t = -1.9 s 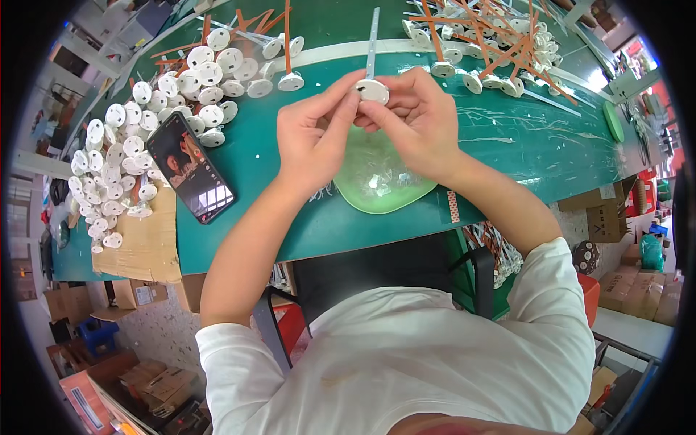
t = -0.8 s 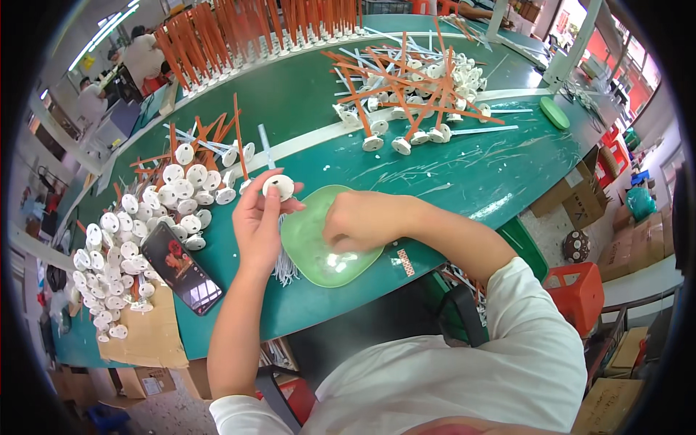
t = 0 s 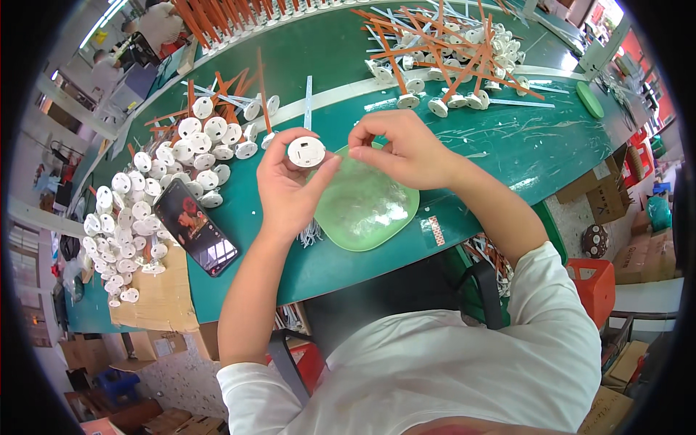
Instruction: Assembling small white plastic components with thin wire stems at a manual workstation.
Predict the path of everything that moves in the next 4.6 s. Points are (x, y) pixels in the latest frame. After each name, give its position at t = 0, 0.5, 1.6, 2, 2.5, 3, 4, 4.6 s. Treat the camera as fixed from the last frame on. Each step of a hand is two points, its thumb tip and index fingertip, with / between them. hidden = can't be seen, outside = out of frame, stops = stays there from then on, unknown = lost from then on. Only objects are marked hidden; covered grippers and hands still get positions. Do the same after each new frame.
white round base with LED strip stem: (306, 151) (310, 153) (305, 151) (300, 149) (322, 148) (332, 159) (338, 157) hidden
white round base with LED strip stem: (408, 101) (408, 101) (408, 101) (408, 101) (408, 101) (408, 101) (408, 101) (372, 107)
left hand: (336, 163)/(315, 136) (338, 165)/(319, 138) (332, 161)/(315, 136) (329, 158)/(309, 135) (319, 157)/(324, 121) (332, 193)/(319, 140) (341, 179)/(331, 143) (293, 142)/(279, 118)
right hand: (355, 152)/(356, 148) (350, 154)/(350, 154) (346, 158)/(347, 158) (356, 163)/(357, 154) (372, 132)/(368, 129) (364, 170)/(366, 166) (354, 172)/(354, 166) (382, 110)/(378, 95)

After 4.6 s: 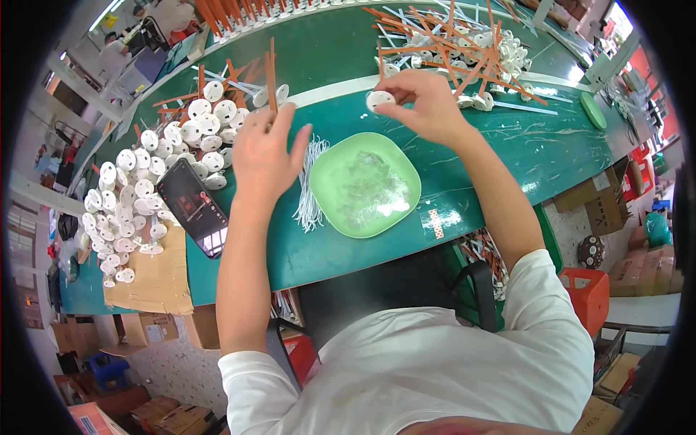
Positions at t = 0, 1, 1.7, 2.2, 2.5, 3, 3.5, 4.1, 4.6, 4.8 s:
white round base with LED strip stem: (381, 101) (350, 136) (327, 138) (332, 141) (331, 143) (319, 143) (320, 146) (305, 141) (312, 142) (323, 134)
left hand: (302, 129)/(290, 105) (345, 146)/(350, 119) (338, 131)/(342, 123) (344, 134)/(347, 128) (347, 138)/(347, 131) (346, 147)/(338, 124) (350, 151)/(342, 131) (342, 142)/(332, 124) (346, 140)/(340, 117) (318, 125)/(342, 95)
right hand: (391, 104)/(388, 90) (360, 132)/(355, 127) (352, 167)/(350, 155) (359, 200)/(356, 196) (367, 196)/(362, 188) (362, 139)/(357, 132) (362, 144)/(359, 139) (362, 141)/(357, 137) (365, 136)/(360, 133) (376, 128)/(372, 119)

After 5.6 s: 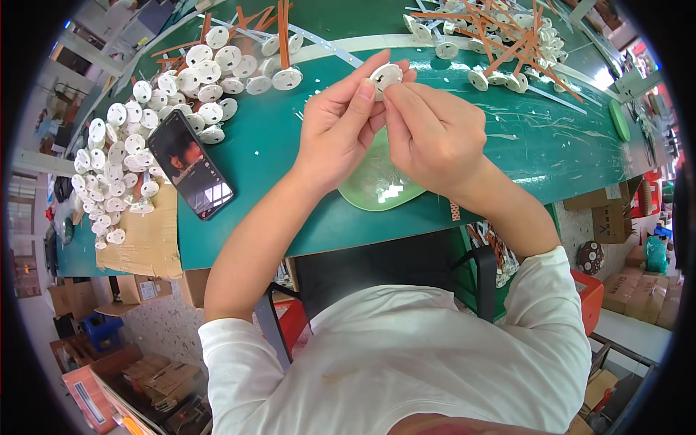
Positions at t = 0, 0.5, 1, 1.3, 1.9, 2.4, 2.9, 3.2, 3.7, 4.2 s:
white round base with LED strip stem: (385, 79) (332, 71) (305, 79) (312, 77) stops
white round base with LED strip stem: (478, 79) (478, 79) (476, 76) (474, 68) (359, 90) (368, 88) (364, 95) (363, 97) (365, 96) (367, 103)
left hand: (370, 79)/(389, 51) (316, 58)/(338, 42) (321, 77)/(302, 51) (315, 72)/(290, 54) (366, 109)/(363, 63) (360, 98)/(364, 68) (360, 98)/(365, 77) (358, 96)/(366, 78) (360, 97)/(364, 81) (363, 104)/(369, 82)
right hand: (395, 104)/(389, 92) (393, 70)/(396, 51) (473, 79)/(473, 53) (484, 75)/(478, 62) (377, 96)/(369, 65) (374, 99)/(378, 64) (375, 105)/(373, 70) (375, 105)/(374, 69) (372, 107)/(373, 72) (377, 109)/(374, 80)

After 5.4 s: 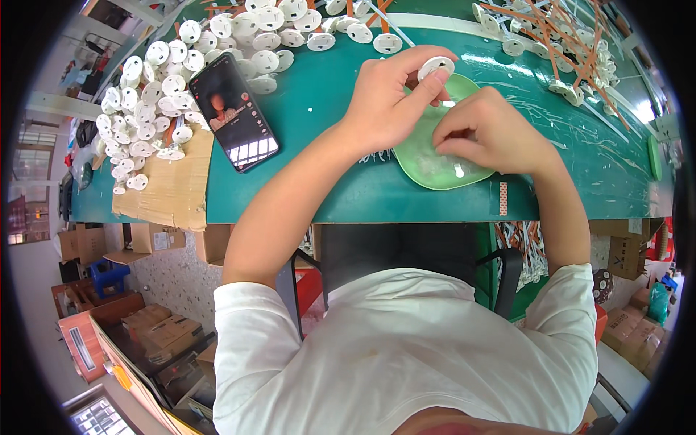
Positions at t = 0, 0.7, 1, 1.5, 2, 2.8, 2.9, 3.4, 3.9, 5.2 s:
white round base with LED strip stem: (436, 71) (427, 68) (427, 69) (411, 55) (430, 65) (425, 70) (423, 68) (417, 63) (468, 98) (451, 66)
left hand: (445, 73)/(452, 61) (447, 94)/(445, 61) (444, 93)/(446, 62) (438, 79)/(432, 49) (448, 83)/(453, 52) (435, 79)/(442, 51) (437, 79)/(440, 50) (443, 82)/(440, 48) (449, 115)/(481, 73) (444, 92)/(449, 50)
right hand: (449, 149)/(449, 141) (457, 100)/(462, 81) (460, 97)/(472, 86) (453, 94)/(448, 86) (456, 81)/(458, 78) (455, 78)/(452, 64) (458, 78)/(455, 66) (460, 79)/(456, 69) (527, 53)/(528, 41) (471, 86)/(474, 79)

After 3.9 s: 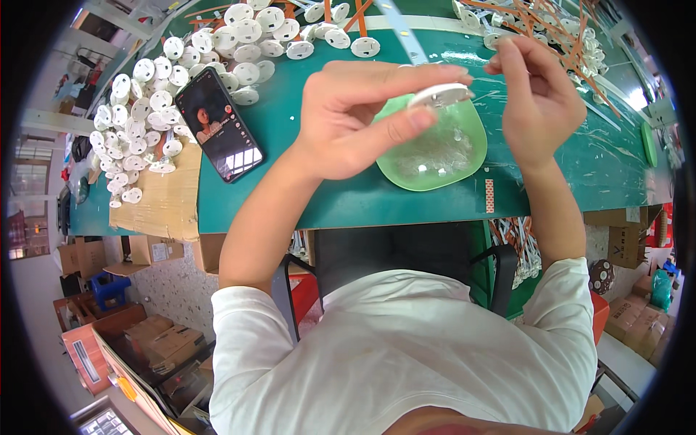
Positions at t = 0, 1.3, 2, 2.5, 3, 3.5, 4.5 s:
white round base with LED strip stem: (439, 97) (424, 66) (425, 64) (419, 57) (332, 33) hidden hidden
left hand: (420, 116)/(453, 70) (419, 93)/(421, 50) (418, 88)/(414, 41) (411, 77)/(410, 37) (326, 39)/(323, 9) (358, 49)/(348, 19) (419, 86)/(427, 58)
right hand: (505, 45)/(505, 33) (447, 84)/(448, 77) (444, 82)/(445, 71) (435, 76)/(440, 67) (494, 21)/(506, 24) (544, 28)/(550, 30) (439, 61)/(446, 48)

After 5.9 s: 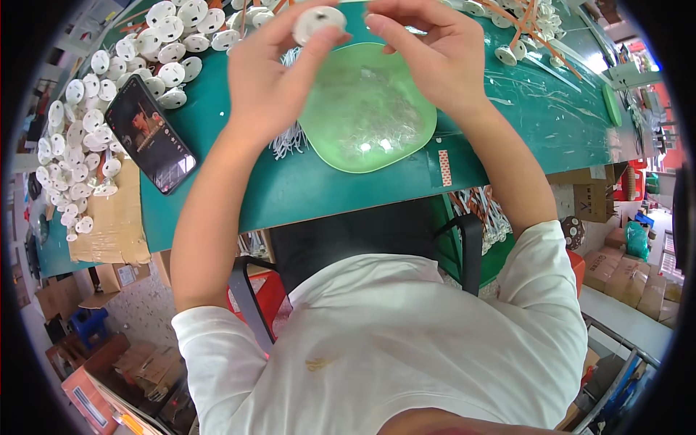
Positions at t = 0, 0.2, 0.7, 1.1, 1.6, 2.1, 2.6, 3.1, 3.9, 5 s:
white round base with LED strip stem: (319, 25) (308, 21) (329, 37) (326, 38) (341, 52) (348, 61) (332, 53) (307, 44) (306, 39) (302, 39)
left hand: (329, 33)/outside (316, 24)/(316, 1) (340, 44)/(342, 21) (340, 50)/(340, 22) (354, 70)/(353, 38) (357, 81)/(362, 52) (356, 71)/(351, 31) (340, 66)/(333, 23) (347, 57)/(335, 27) (342, 58)/(329, 36)
right hand: (375, 21)/(370, 11) (356, 87)/(351, 74) (377, 113)/(369, 107) (379, 93)/(365, 85) (369, 80)/(371, 82) (374, 79)/(378, 83) (372, 63)/(369, 58) (370, 64)/(355, 42) (376, 44)/(372, 33) (363, 49)/(359, 39)

